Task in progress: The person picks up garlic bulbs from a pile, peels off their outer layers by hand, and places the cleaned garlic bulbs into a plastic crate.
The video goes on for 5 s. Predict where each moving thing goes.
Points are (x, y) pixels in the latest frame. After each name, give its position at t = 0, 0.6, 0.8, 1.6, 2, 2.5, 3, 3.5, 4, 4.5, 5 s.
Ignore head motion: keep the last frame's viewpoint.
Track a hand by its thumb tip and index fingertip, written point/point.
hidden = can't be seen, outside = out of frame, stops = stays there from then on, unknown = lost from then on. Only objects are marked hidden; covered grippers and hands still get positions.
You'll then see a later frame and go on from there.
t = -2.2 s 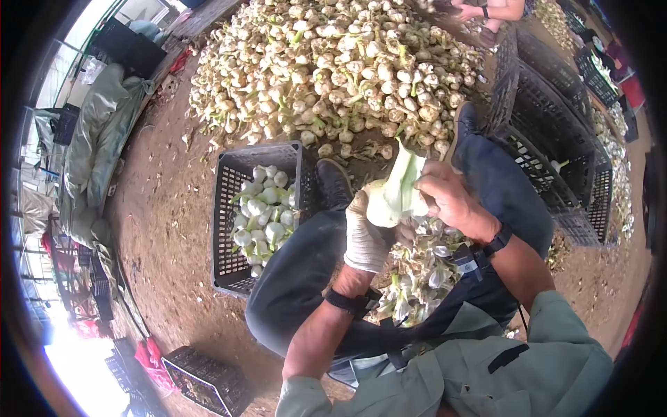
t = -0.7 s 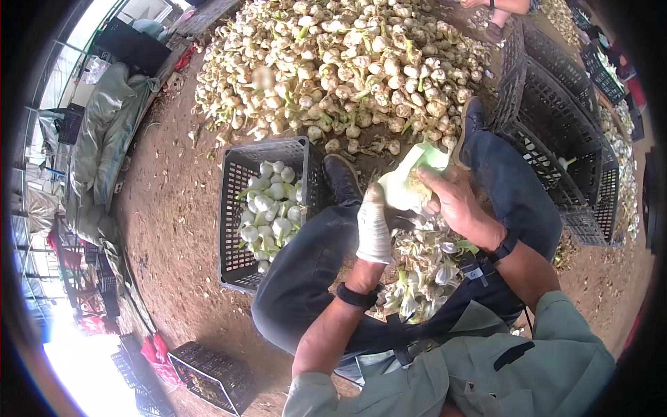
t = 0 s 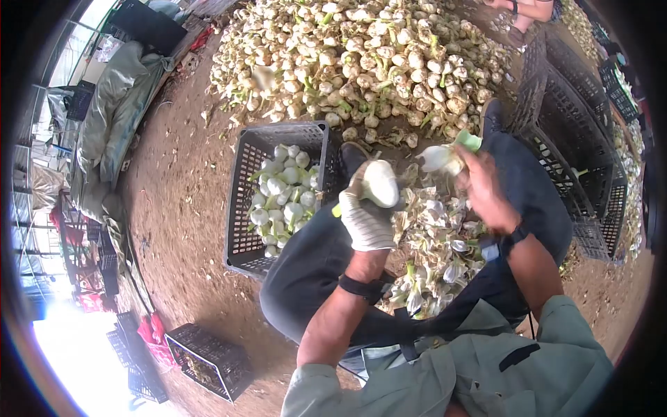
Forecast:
garlic bulb with green stalk: (379, 183) (420, 189) (416, 192) (410, 205) (422, 196) (410, 203) (566, 146) (565, 149) stops
garlic bulb with green stalk: hidden hidden hidden hidden hidden hidden hidden hidden (438, 182) (436, 191) (434, 203)
left hand: (356, 178)/(375, 160) (415, 180)/(418, 161) (409, 179)/(412, 162) (417, 197)/(415, 156) (404, 181)/(414, 180) (399, 186)/(409, 169) (454, 209)/(441, 176) (435, 199)/(432, 185) (424, 182)/(423, 165) (448, 205)/(422, 170) (416, 177)/(440, 189)
right hand: (451, 151)/(445, 156) (432, 195)/(434, 165) (434, 196)/(437, 174) (449, 164)/(446, 170) (447, 175)/(450, 172) (448, 205)/(442, 204) (562, 140)/(542, 130) (452, 126)/(446, 115) (471, 143)/(458, 152) (457, 179)/(459, 188) (455, 182)/(446, 182)

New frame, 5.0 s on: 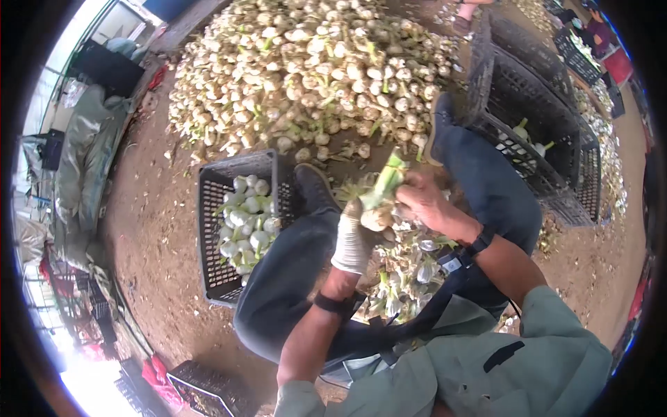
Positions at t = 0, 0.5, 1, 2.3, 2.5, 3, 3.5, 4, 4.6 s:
garlic bulb with green stalk: (376, 215) (374, 218) (368, 211) (380, 208) (374, 206) (376, 209) (385, 213) (371, 198) (375, 202)
left hand: (350, 194)/(381, 199) (349, 197)/(374, 198) (328, 193)/(378, 191) (362, 200)/(367, 180) (362, 202)/(355, 177) (365, 214)/(357, 176) (374, 204)/(373, 188) (355, 199)/(360, 190) (367, 203)/(368, 198)
right hand: (396, 189)/(388, 191) (387, 190)/(382, 193) (396, 182)/(389, 188) (402, 194)/(391, 180) (392, 202)/(395, 186) (396, 184)/(398, 180) (397, 197)/(399, 192) (406, 188)/(403, 174) (392, 208)/(394, 196)

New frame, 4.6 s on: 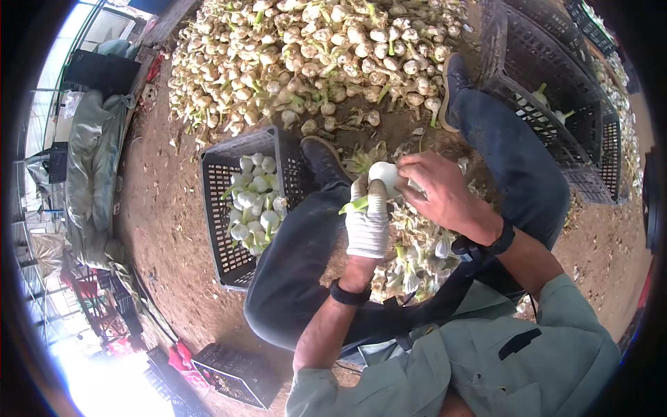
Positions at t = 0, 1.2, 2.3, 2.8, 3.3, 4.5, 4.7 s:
garlic bulb with green stalk: (385, 179) (388, 184) (395, 188) (385, 185) (390, 172) hidden hidden
garlic bulb with green stalk: (432, 104) (432, 104) (432, 104) (432, 104) (432, 104) (379, 123) (389, 125)
left hand: (375, 180)/(377, 173) (380, 183)/(375, 172) (363, 181)/(374, 174) (348, 189)/(361, 177) (348, 204)/(364, 197) (336, 179)/(347, 173) (342, 184)/(356, 177)
right hand: (404, 186)/(406, 172) (413, 170)/(422, 160) (408, 167)/(417, 167) (406, 191)/(421, 192) (426, 217)/(409, 213) (368, 99)/(371, 98) (378, 113)/(393, 115)

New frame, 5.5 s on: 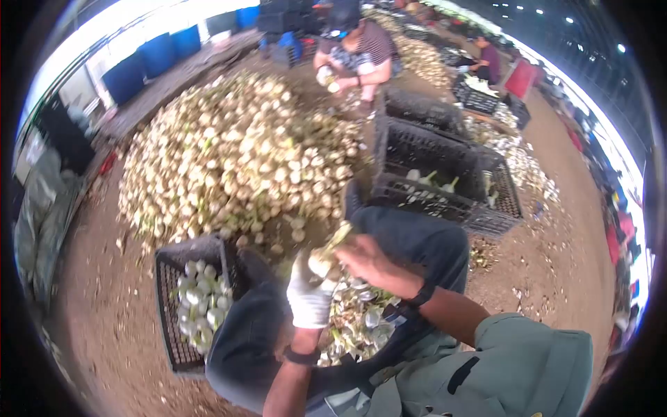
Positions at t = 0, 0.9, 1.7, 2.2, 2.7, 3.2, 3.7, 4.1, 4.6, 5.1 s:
garlic bulb with green stalk: (322, 263) (320, 260) (313, 259) (321, 270) (301, 271) (307, 275) (322, 269) (327, 270) stops
left hand: (338, 267)/(311, 247) (334, 268)/(302, 243) (302, 258)/(306, 251) (297, 256)/(313, 252) (269, 258)/(284, 252) (280, 256)/(294, 248) (296, 261)/(302, 250) (310, 262)/(306, 246) (307, 260)/(307, 250) (322, 269)/(316, 257)
right hand: (337, 247)/(342, 256) (335, 242)/(333, 248) (323, 245)/(315, 249) (324, 243)/(322, 251) (318, 255)/(319, 257) (313, 274)/(320, 266) (340, 248)/(346, 248) (334, 249)/(332, 250) (341, 267)/(342, 265) (337, 260)/(337, 252)

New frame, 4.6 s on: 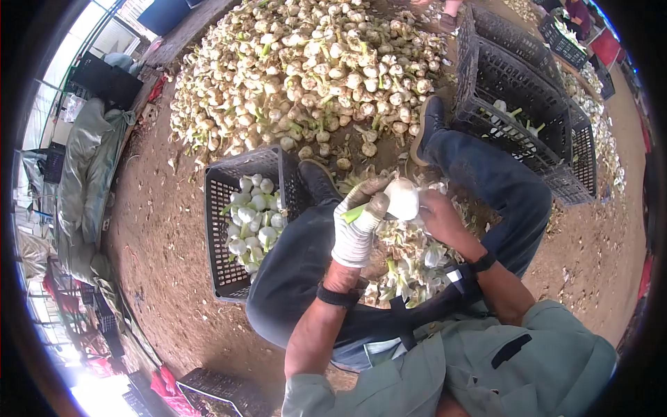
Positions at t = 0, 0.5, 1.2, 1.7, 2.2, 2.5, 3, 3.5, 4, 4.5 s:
garlic bulb with green stalk: (401, 199) (406, 201) (404, 201) (404, 202) (407, 199) (410, 202) (403, 205) (406, 206) (448, 168) hidden
left hand: (383, 195)/(383, 179) (398, 206)/(393, 189) (396, 206)/(391, 187) (396, 207)/(393, 186) (400, 213)/(395, 185) (401, 214)/(397, 184) (398, 212)/(395, 189) (397, 211)/(394, 185) (417, 220)/(400, 182) (410, 214)/(404, 191)
right hand: (417, 201)/(418, 197) (418, 197)/(419, 186) (425, 200)/(431, 199) (419, 206)/(425, 201) (417, 199)/(419, 191) (422, 188)/(415, 189) (414, 204)/(418, 195) (423, 200)/(428, 194) (472, 148)/(449, 149) (373, 147)/(377, 136)

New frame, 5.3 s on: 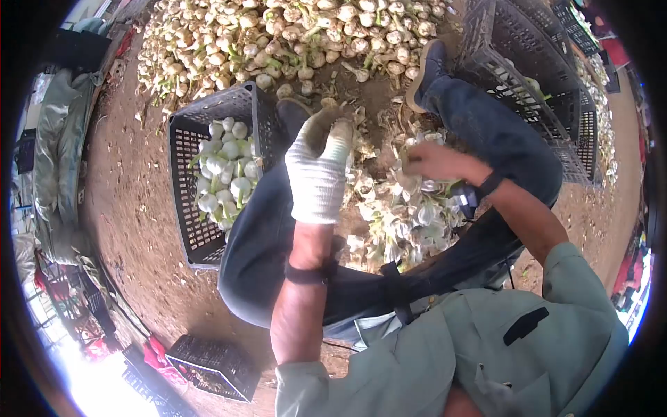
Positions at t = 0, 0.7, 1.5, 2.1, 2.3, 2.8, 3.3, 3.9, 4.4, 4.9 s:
garlic bulb with dry stalk: (407, 160) (402, 142) (407, 146) (398, 150) (400, 149) (401, 148) (395, 148) (404, 151) (415, 153) (403, 163)
left hand: (353, 122)/(348, 110) (421, 156)/(396, 119) (433, 159)/(406, 128) (397, 142)/(407, 140) (417, 149)/(393, 122) (421, 149)/(385, 115) (384, 138)/(387, 115) (388, 148)/(395, 128) (404, 158)/(403, 125) (382, 150)/(400, 131)
right hand: (409, 169)/(416, 168) (421, 133)/(419, 126) (421, 138)/(425, 131) (423, 134)/(413, 133) (424, 132)/(412, 134) (427, 132)/(420, 146) (436, 124)/(426, 129) (428, 160)/(418, 166) (425, 158)/(431, 115) (435, 157)/(440, 152)

